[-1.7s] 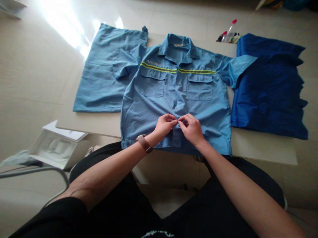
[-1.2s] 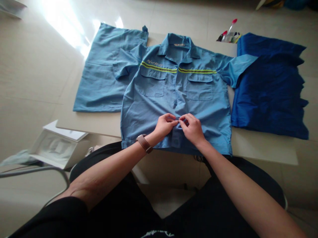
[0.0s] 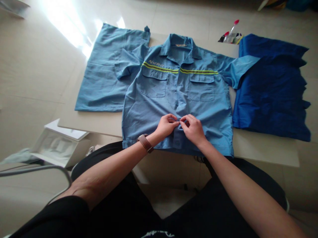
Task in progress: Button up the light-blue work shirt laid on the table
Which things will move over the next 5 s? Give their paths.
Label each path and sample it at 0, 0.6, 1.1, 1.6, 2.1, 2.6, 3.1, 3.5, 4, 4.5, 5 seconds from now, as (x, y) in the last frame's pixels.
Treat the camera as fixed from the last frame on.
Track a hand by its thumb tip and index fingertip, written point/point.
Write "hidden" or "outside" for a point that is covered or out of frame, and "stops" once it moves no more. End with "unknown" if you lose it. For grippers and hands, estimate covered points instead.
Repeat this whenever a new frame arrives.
light-blue work shirt with yellow stripes: (178, 96) (178, 96) (178, 96) (178, 96) (178, 96) (178, 96) (177, 97) (178, 98) (178, 108) (177, 113) (177, 114)
left hand: (181, 123)/(178, 121) (176, 126)/(176, 120) (181, 124)/(179, 126) (179, 126)/(177, 129) (180, 126)/(178, 129) (180, 126)/(177, 129) (179, 127)/(177, 129) (178, 129)/(174, 130) (176, 143)/(173, 142) (172, 151)/(171, 149) (175, 151)/(169, 152)
right hand: (181, 122)/(180, 123) (182, 121)/(182, 123) (183, 122)/(182, 124) (182, 122)/(182, 125) (182, 123)/(182, 125) (182, 123)/(182, 126) (181, 123)/(181, 126) (181, 124)/(182, 126) (182, 124)/(180, 122) (175, 131)/(174, 130) (176, 132)/(179, 132)

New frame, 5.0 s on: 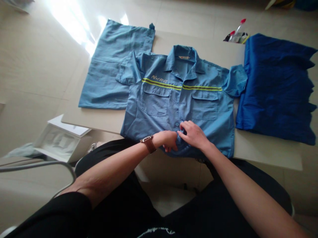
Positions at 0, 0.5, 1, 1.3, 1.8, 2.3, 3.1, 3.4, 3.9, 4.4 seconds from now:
left hand: (176, 151)/(171, 151) (174, 129)/(173, 125) (176, 127)/(176, 125) (176, 126)/(177, 124) (175, 123)/(179, 124) (184, 121)/(181, 123) (181, 123)/(177, 121) (180, 123)/(176, 120) (179, 123)/(173, 118) (181, 122)/(174, 118)
right hand: (178, 132)/(181, 132) (181, 130)/(183, 128) (183, 126)/(183, 123) (183, 126)/(184, 122) (183, 124)/(182, 122) stops

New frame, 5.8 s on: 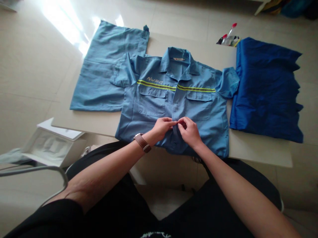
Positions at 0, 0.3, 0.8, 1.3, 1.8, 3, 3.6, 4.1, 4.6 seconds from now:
left hand: (179, 123)/(173, 123) (177, 123)/(172, 121) (176, 123)/(172, 119) (173, 127)/(174, 119) (173, 126)/(174, 120) (176, 121)/(169, 117) stops

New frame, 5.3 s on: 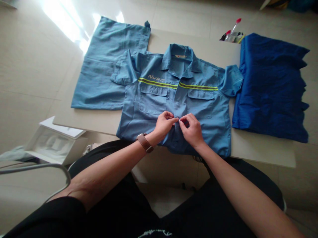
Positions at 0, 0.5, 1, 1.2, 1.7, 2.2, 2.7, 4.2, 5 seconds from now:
light-blue work shirt with yellow stripes: (177, 112) (177, 112) (178, 113) (178, 113) (178, 117) (178, 129) stops
left hand: (179, 119)/(173, 117) (181, 120)/(174, 118) (182, 123)/(176, 117) (180, 125)/(176, 117) (179, 132)/(176, 122) (176, 144)/(178, 138) (177, 124)/(179, 118) (180, 120)/(180, 120) (178, 121)/(179, 118)
right hand: (181, 121)/(181, 124) (181, 120)/(182, 123) (182, 120)/(183, 120) (181, 121)/(183, 121) (181, 121)/(181, 120) (178, 123)/(175, 120) (182, 122)/(181, 119) (182, 121)/(181, 115) (183, 120)/(181, 118)

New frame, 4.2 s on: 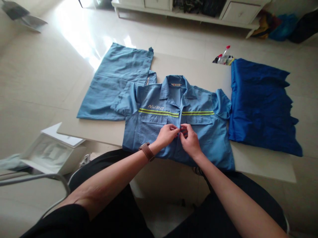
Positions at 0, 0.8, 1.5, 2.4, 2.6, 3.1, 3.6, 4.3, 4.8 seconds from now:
right hand: (180, 133)/(180, 127) (182, 132)/(180, 130) (178, 134)/(177, 127) (181, 135)/(178, 134) (180, 135)/(181, 134) (182, 136)/(176, 129) (180, 136)/(179, 130) (182, 137)/(180, 127) (180, 135)/(181, 128)

